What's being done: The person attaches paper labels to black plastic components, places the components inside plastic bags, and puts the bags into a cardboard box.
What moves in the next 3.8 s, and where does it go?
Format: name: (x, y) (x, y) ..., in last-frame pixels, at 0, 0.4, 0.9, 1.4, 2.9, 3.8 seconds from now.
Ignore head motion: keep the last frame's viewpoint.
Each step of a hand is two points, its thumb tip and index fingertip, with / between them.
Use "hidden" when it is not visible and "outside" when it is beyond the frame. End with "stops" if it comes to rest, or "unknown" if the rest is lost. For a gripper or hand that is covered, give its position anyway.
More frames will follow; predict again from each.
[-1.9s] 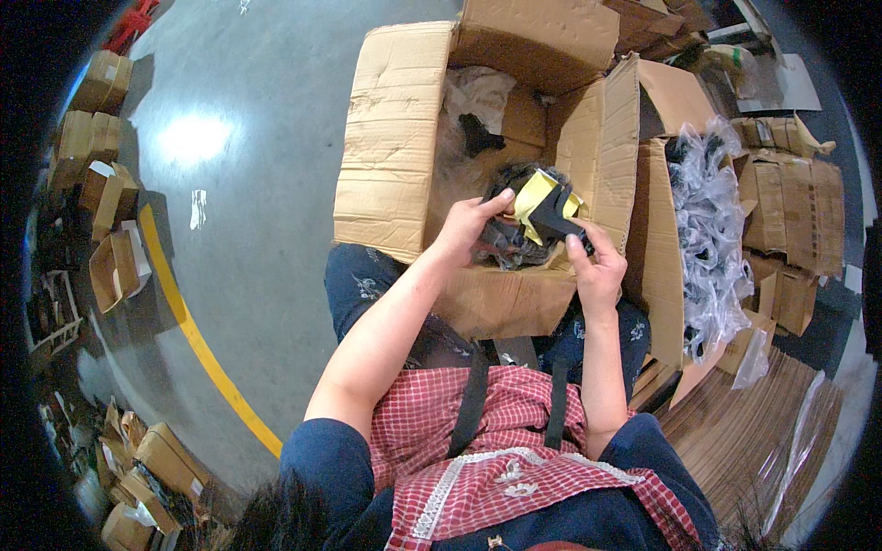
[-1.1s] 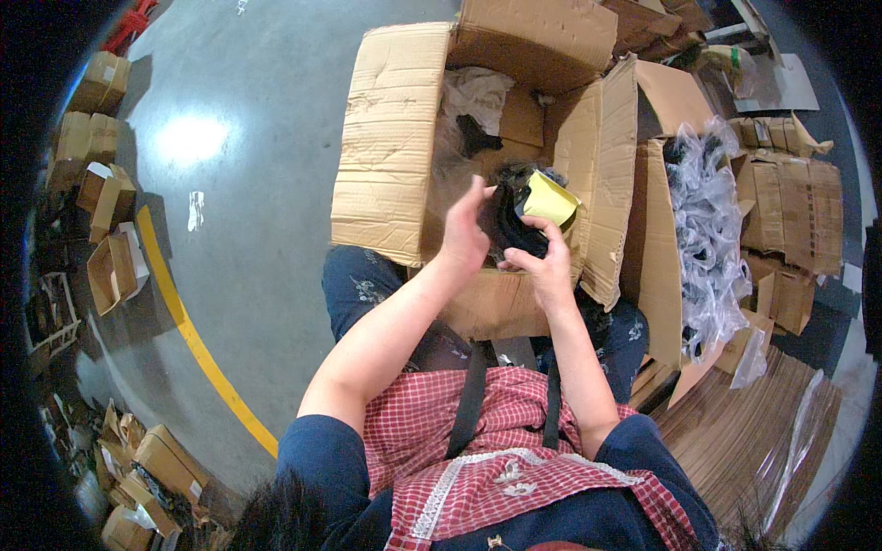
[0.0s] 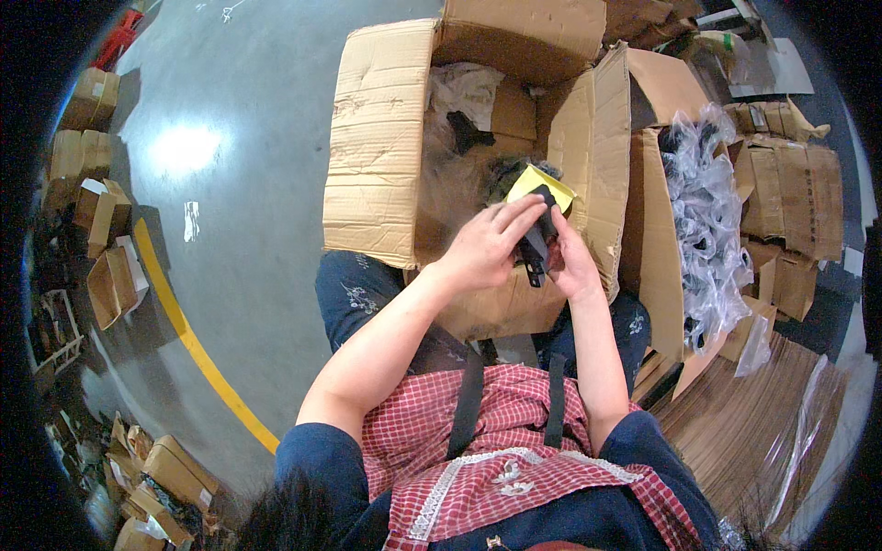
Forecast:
bunch of black plastic corner pieces: (537, 237) (549, 260) (551, 269) (537, 233) (458, 165) (460, 180)
label sheet with yellow backing: (540, 189) (540, 189) (540, 189) (540, 189) (527, 201) (510, 337)
left hand: (509, 251)/(543, 207) (531, 281)/(550, 222) (534, 278)/(534, 300) (529, 262)/(525, 269) (466, 187)/(474, 196) (477, 221)/(473, 229)
right hand: (559, 207)/(537, 205) (558, 219)/(543, 213) (578, 244)/(530, 205) (544, 224)/(538, 211) (543, 196)/(551, 185) (512, 304)/(509, 271)

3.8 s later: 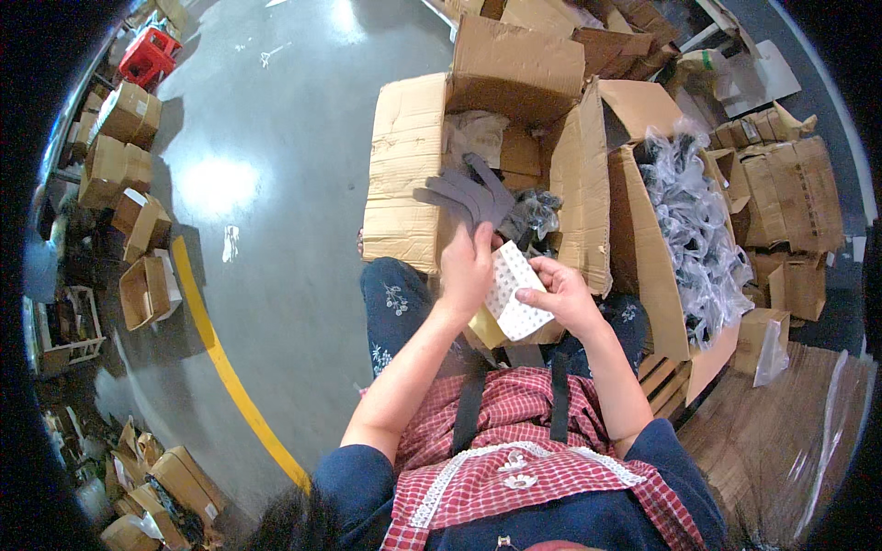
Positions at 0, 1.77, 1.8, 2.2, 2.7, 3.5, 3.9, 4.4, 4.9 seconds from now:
bunch of black plastic corner pieces: (473, 196) (589, 309) (589, 309) (585, 302) (587, 305) (592, 349) (608, 363) (608, 377) (602, 375)
label sheet with yellow backing: (510, 293) (556, 432) (556, 433) (563, 430) (572, 434) (552, 433) (551, 450) (544, 459) (537, 450)
left hand: (486, 225)/(485, 236) (583, 357)/(564, 347) (584, 358)/(565, 348) (580, 351)/(561, 342) (582, 351)/(563, 343) (579, 366)/(571, 356) (596, 389)/(568, 373) (594, 409)/(567, 396) (582, 400)/(557, 387)
right hand: (518, 294)/(515, 270) (621, 349)/(629, 343) (622, 347)/(631, 342) (617, 366)/(632, 353) (590, 383)/(595, 368) (616, 352)/(621, 343) (626, 341)/(637, 316) (626, 355)/(630, 323) (623, 361)/(621, 334)

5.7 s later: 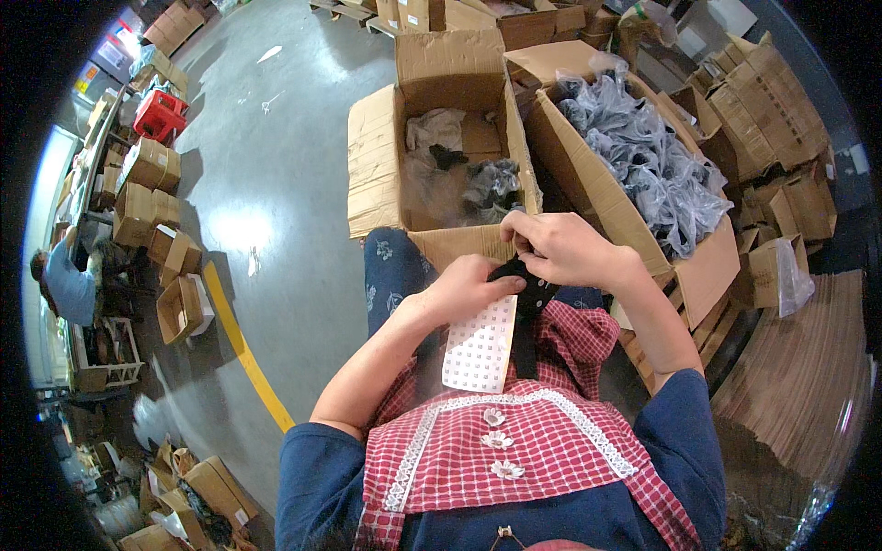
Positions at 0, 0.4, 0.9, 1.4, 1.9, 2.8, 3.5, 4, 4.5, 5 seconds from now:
bunch of black plastic corner pieces: (529, 281) (529, 285) (456, 164) (477, 162) (538, 248) (535, 292) (526, 280) (510, 270) (510, 286) (519, 292)
label sheet with yellow backing: (480, 344) (475, 350) (473, 241) (506, 201) stops
left hand: (521, 285)/(500, 287) (519, 291)/(500, 287) (455, 180)/(452, 188) (481, 200)/(473, 198) (477, 249)/(502, 253) (494, 266)/(510, 271) (506, 270)/(510, 250) (486, 263)/(498, 253) (479, 262)/(492, 257) (478, 259)/(500, 267)
right hand: (530, 251)/(518, 234) (527, 243)/(521, 213) (544, 242)/(545, 233) (505, 234)/(531, 194) (529, 243)/(534, 209) (562, 291)/(565, 259) (562, 272)/(555, 259) (552, 276)/(541, 257) (562, 288)/(551, 277) (570, 299)/(560, 282)

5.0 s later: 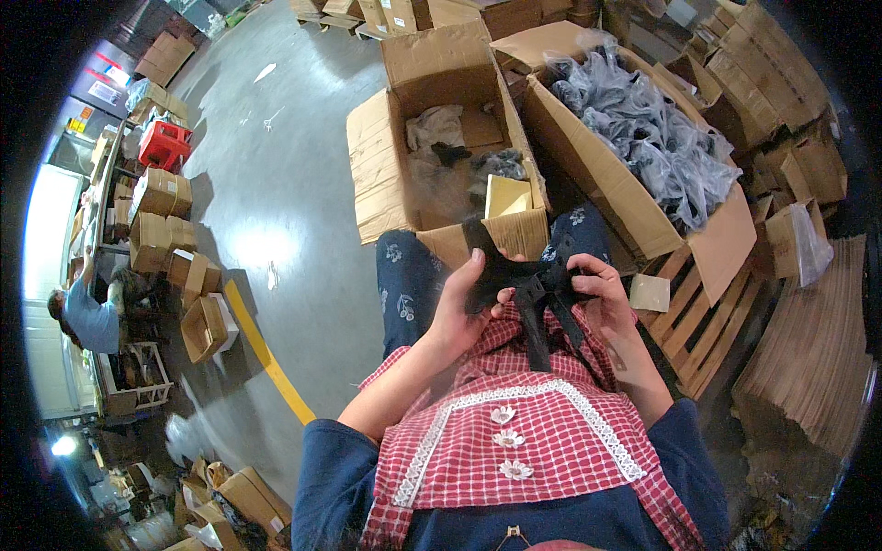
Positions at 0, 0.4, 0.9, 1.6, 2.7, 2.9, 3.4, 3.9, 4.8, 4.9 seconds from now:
bunch of black plastic corner pieces: (524, 281) (518, 282) (530, 297) (537, 302) (510, 273) (506, 281) (494, 277) (511, 284) (543, 257) (550, 262)
left hand: (479, 252)/(503, 257) (494, 266)/(496, 251) (523, 278)/(525, 263) (509, 278)/(510, 255) (480, 250)/(505, 268) (487, 252)/(514, 268) (486, 254)/(510, 266) (510, 310)/(518, 288) (472, 201)/(474, 197) (457, 206)/(453, 203)
right hand: (578, 284)/(566, 267) (566, 283)/(562, 270) (553, 283)/(547, 285) (550, 270)/(541, 290) (560, 240)/(539, 228) (566, 258)/(546, 254) (526, 317)/(500, 299) (531, 268)/(510, 234) (566, 251)/(561, 250) (569, 254)/(563, 252)

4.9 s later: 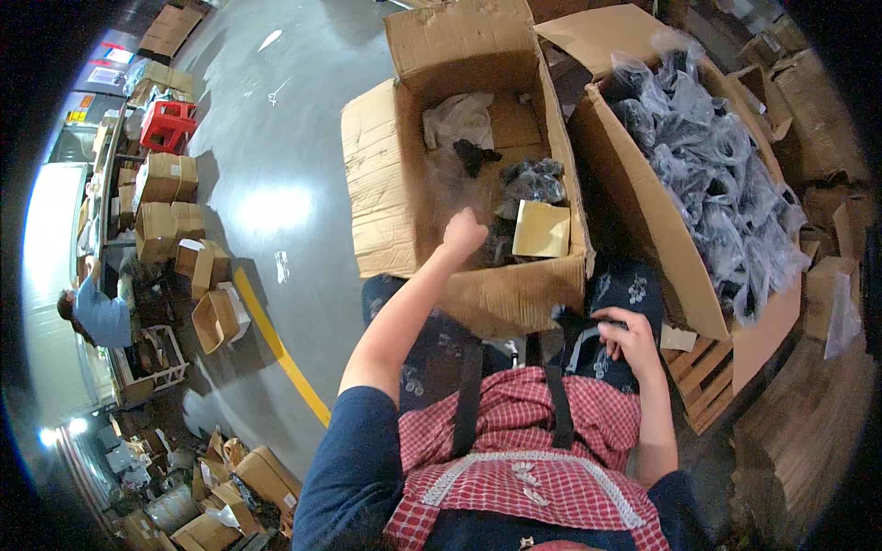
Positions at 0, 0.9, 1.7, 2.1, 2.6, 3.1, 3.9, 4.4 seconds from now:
bunch of black plastic corner pieces: (579, 331) (606, 304) (641, 438) (650, 423) (641, 411) (585, 417) (593, 443) (771, 170)
clear plastic bag: (482, 248) (505, 240) (573, 416) (595, 406) (602, 416) (581, 428) (593, 444) (782, 165)
left hand: (480, 226)/(476, 219) (476, 214)/(472, 213) (583, 347)/(577, 334) (586, 343)/(579, 331) (588, 346)/(585, 335) (609, 392)/(609, 374) (614, 450)/(627, 436) (487, 296)/(491, 280)
right hand: (602, 329)/(595, 319) (632, 310)/(625, 297) (657, 450)/(699, 431) (675, 433)/(703, 425) (667, 417)/(677, 401) (608, 419)/(605, 396) (588, 421)/(584, 387) (793, 183)/(788, 175)

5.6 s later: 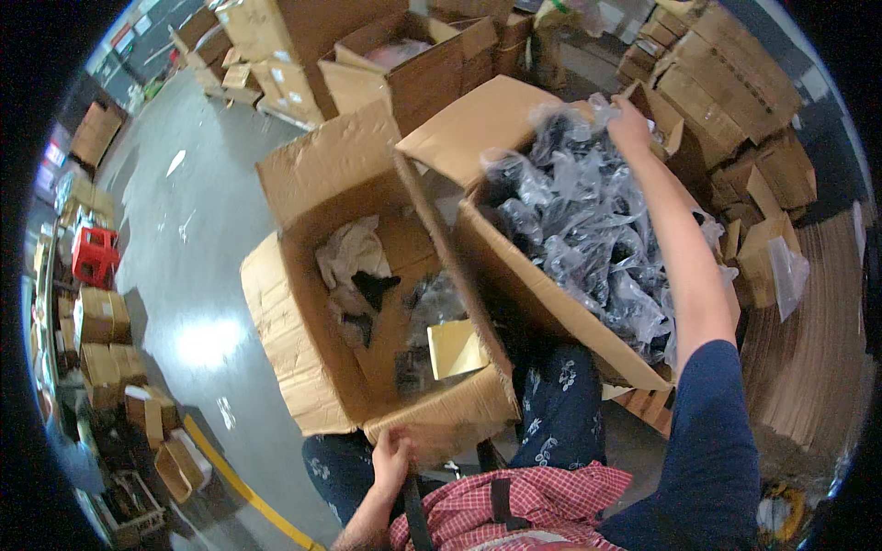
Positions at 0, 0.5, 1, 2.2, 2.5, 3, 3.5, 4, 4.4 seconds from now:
clear plastic bag: hidden hidden hidden (426, 300) (406, 311) (391, 332) (393, 336) (351, 308) (336, 248)
left hand: (407, 439)/(405, 430) (413, 443)/(414, 433) (427, 446)/(419, 434) (396, 365)/(395, 356) (390, 345)/(384, 337) (386, 353)/(383, 349) (366, 328)/(366, 326) (296, 322)/(297, 314) (301, 318)/(298, 310)
right hand: (612, 119)/(606, 98) (599, 148)/(600, 130) (594, 147)/(594, 134) (441, 291)/(438, 283) (431, 315)/(416, 313) (406, 337)/(389, 323) (424, 337)/(421, 314) (382, 276)/(375, 261) (386, 324)/(390, 306)

